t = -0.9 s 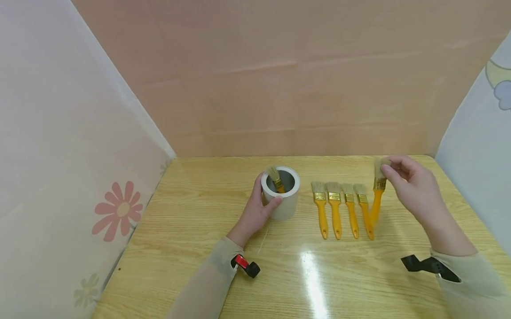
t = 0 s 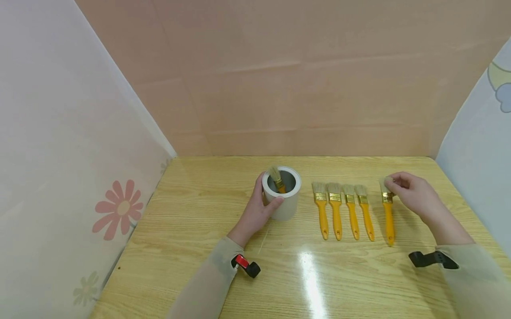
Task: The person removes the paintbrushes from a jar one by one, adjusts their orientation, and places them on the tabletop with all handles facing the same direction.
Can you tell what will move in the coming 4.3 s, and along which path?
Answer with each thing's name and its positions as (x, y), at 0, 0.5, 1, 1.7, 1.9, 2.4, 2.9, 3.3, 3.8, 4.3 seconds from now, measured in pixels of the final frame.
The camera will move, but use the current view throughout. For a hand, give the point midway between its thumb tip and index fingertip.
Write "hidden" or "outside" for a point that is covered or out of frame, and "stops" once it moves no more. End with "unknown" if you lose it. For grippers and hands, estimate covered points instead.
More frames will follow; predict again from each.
right hand: (393, 183) (389, 185) (388, 188) (385, 188) (385, 189) (386, 187) (384, 179) (367, 174) (352, 171) (340, 171)

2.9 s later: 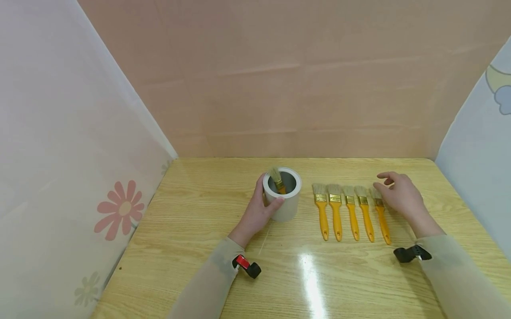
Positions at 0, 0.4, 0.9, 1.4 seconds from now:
right hand: (384, 181) (367, 175) (352, 173) (340, 172)

